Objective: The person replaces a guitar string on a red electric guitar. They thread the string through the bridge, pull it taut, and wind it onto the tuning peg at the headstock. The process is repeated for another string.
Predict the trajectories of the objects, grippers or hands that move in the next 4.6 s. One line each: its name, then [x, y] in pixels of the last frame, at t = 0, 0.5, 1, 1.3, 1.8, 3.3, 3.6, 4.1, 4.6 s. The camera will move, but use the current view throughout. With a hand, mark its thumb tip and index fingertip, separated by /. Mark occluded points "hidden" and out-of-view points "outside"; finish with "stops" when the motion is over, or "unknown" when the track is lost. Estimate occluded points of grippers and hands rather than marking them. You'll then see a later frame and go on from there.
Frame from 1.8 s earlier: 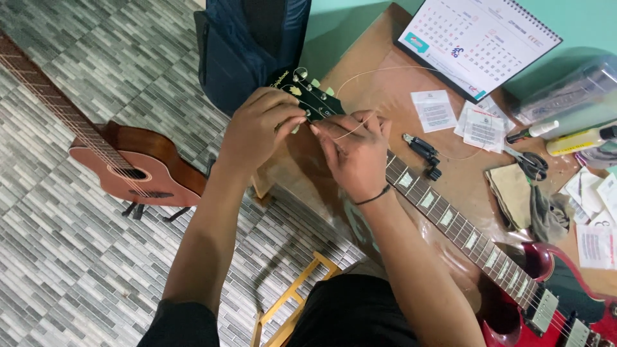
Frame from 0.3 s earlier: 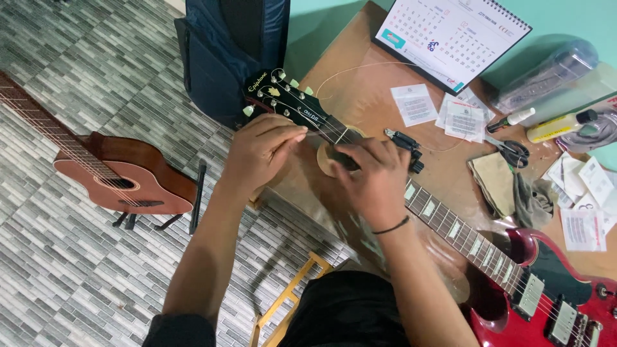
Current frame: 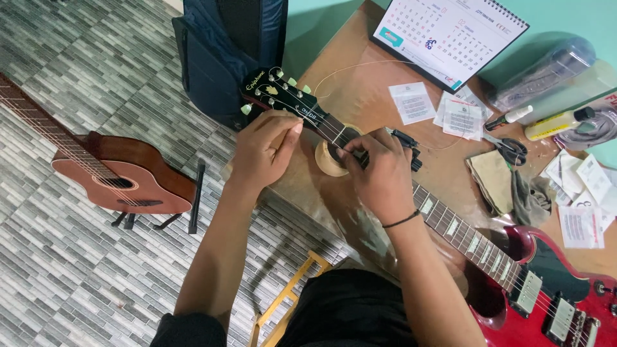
guitar string: [320, 134] [329, 135] [344, 157] [361, 162] [369, 173] [493, 268] [519, 288] [575, 323] [600, 343]
left hand: [300, 129]/[304, 124] [313, 138]/[314, 131] [336, 161]/[340, 157] [353, 164]/[356, 162] [343, 172]/[341, 159] [475, 251]/[470, 246] [502, 270]/[493, 264] [553, 313]/[545, 305] [581, 330]/[574, 322]
right hand: [344, 151]/[351, 151] [350, 143]/[355, 146] [353, 149]/[361, 152] [364, 160]/[368, 155] [407, 193]/[408, 184] [519, 284]/[522, 282] [545, 309]/[552, 304] outside outside

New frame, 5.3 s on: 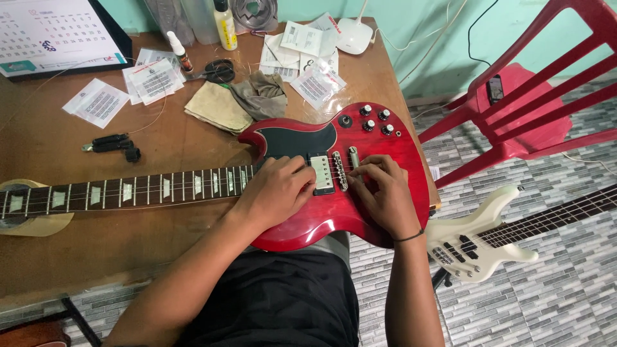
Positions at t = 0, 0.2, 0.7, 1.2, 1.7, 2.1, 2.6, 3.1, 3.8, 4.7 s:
guitar string: [333, 177] [329, 177] [290, 182] [223, 192] [122, 203] [49, 215] outside outside outside outside
left hand: [316, 183]/[316, 179] [310, 184]/[310, 180] [270, 184]/[265, 186] [203, 191]/[198, 195] [107, 200]/[98, 209] [38, 217]/[25, 226] outside outside outside outside
right hand: [350, 180]/[352, 176] [347, 182]/[348, 175] [307, 189]/[307, 183] [238, 194]/[244, 190] [135, 206]/[140, 199] [61, 214]/[66, 208] outside outside outside outside

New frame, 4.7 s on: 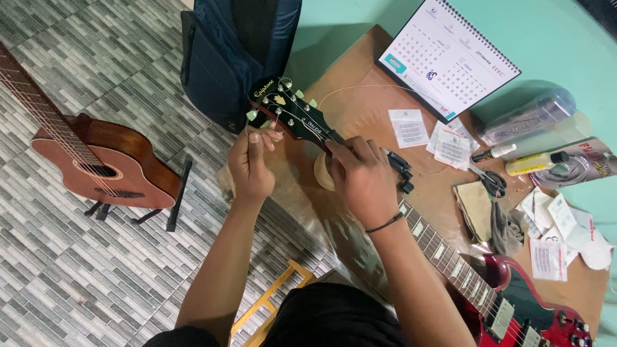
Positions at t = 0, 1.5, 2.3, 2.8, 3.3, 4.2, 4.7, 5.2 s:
guitar string: [299, 121] [267, 134] [285, 139] [286, 145] [289, 152] [289, 151] [291, 151] [269, 145]
left hand: [252, 134]/[273, 148] [260, 151]/[274, 155] [271, 132]/[268, 123] [268, 125]/[262, 127] [268, 127]/[264, 128] [269, 127]/[266, 134] [269, 126]/[264, 135] [273, 127]/[257, 122]
right hand: [336, 156]/[329, 146] [273, 150]/[267, 135] [264, 158]/[256, 149] [269, 162]/[264, 155] [268, 167]/[267, 163] [269, 170]/[267, 167] [267, 172]/[265, 169] [264, 179]/[254, 174]

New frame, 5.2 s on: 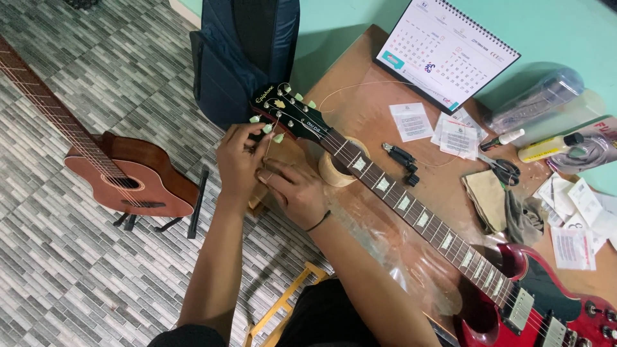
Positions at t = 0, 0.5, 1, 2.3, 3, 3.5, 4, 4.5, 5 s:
guitar string: [269, 145] [270, 146] [271, 146] [288, 153] stops
left hand: [272, 128]/[258, 124] [268, 126]/[265, 136] [269, 127]/[268, 136] [269, 126]/[266, 138] [268, 127]/[269, 140] [271, 132]/[265, 128] [272, 137]/[263, 127] [266, 127]/[269, 140] [270, 131]/[265, 130]
right hand: [266, 177]/[257, 173] [265, 176]/[259, 172] [267, 175]/[260, 171] [273, 173]/[268, 173] stops

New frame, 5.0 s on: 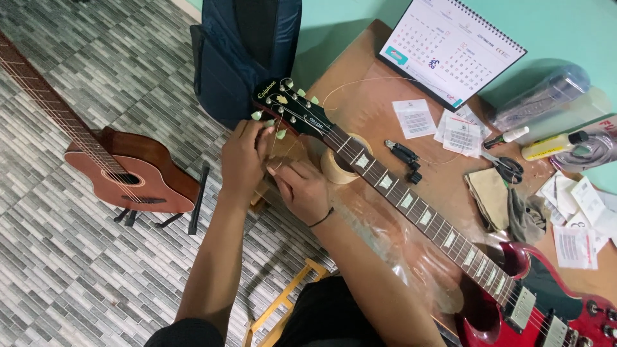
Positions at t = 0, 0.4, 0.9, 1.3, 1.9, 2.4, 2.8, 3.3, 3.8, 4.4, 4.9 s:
left hand: [273, 127]/[267, 126] [272, 125]/[264, 128] [271, 121]/[266, 137] [272, 131]/[264, 123] [273, 124]/[272, 142] [275, 132]/[264, 125] [269, 120]/[269, 140] [271, 133]/[265, 124] [273, 124]/[272, 137] [275, 133]/[263, 125] [277, 124]/[269, 136]

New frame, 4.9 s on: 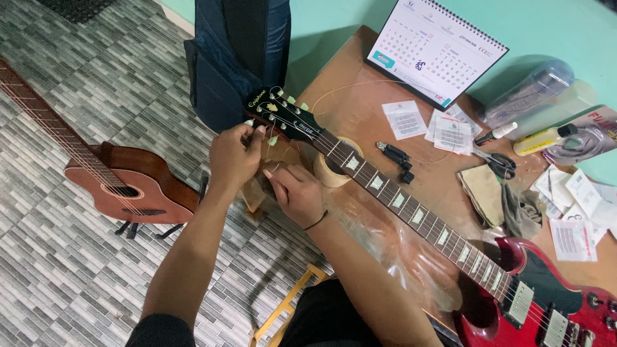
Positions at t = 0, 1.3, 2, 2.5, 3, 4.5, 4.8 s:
guitar string: [281, 155] [283, 155] [284, 155] [278, 143] [292, 147] [392, 204] [392, 204]
left hand: [267, 130]/[260, 142] [263, 140]/[254, 138] [264, 131]/[257, 138] [280, 153]/[272, 152] [308, 170]/[302, 167] [467, 271]/[471, 236] [489, 285]/[500, 254]
right hand: [268, 172]/[269, 177] [269, 171]/[274, 179] [268, 171]/[276, 181] [272, 177]/[274, 178] [316, 218]/[317, 205] [495, 252]/[496, 252] [513, 277]/[517, 278]

